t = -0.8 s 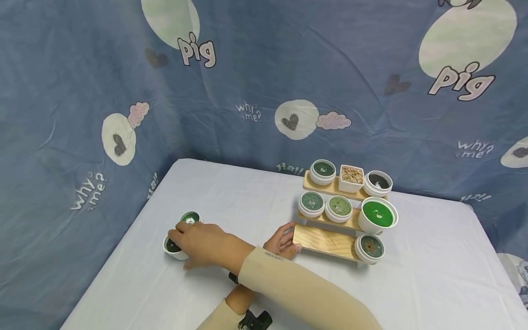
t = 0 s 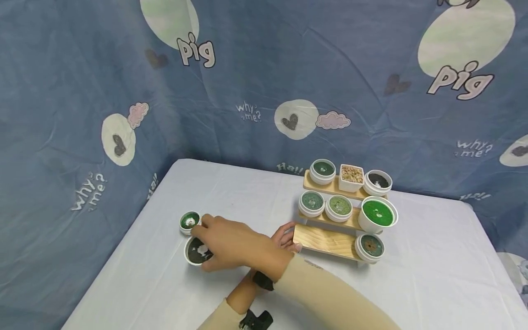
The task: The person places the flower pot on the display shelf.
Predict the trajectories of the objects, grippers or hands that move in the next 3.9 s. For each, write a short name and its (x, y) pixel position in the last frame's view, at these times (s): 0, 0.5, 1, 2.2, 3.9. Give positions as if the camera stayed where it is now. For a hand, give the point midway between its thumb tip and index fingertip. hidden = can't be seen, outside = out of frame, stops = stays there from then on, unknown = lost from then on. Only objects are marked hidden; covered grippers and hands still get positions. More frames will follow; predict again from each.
wide white pot with black top and white patch: (200, 251) (309, 239) (334, 241) (339, 238) (339, 238)
small white pot with dark green top: (191, 223) (191, 223) (191, 223) (191, 223) (276, 233)
right hand: (192, 249) (297, 237) (323, 239) (213, 230) (257, 233)

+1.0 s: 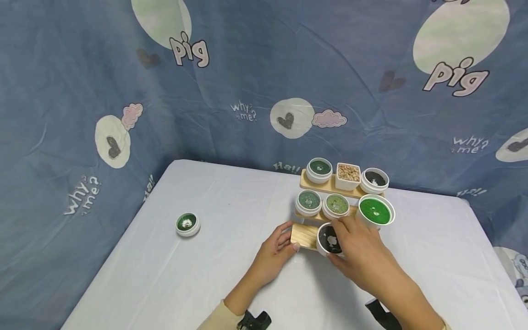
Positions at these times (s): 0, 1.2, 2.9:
small white pot with dark green top: (188, 224) (188, 224) (273, 234)
right hand: (321, 238) (209, 231) (254, 234)

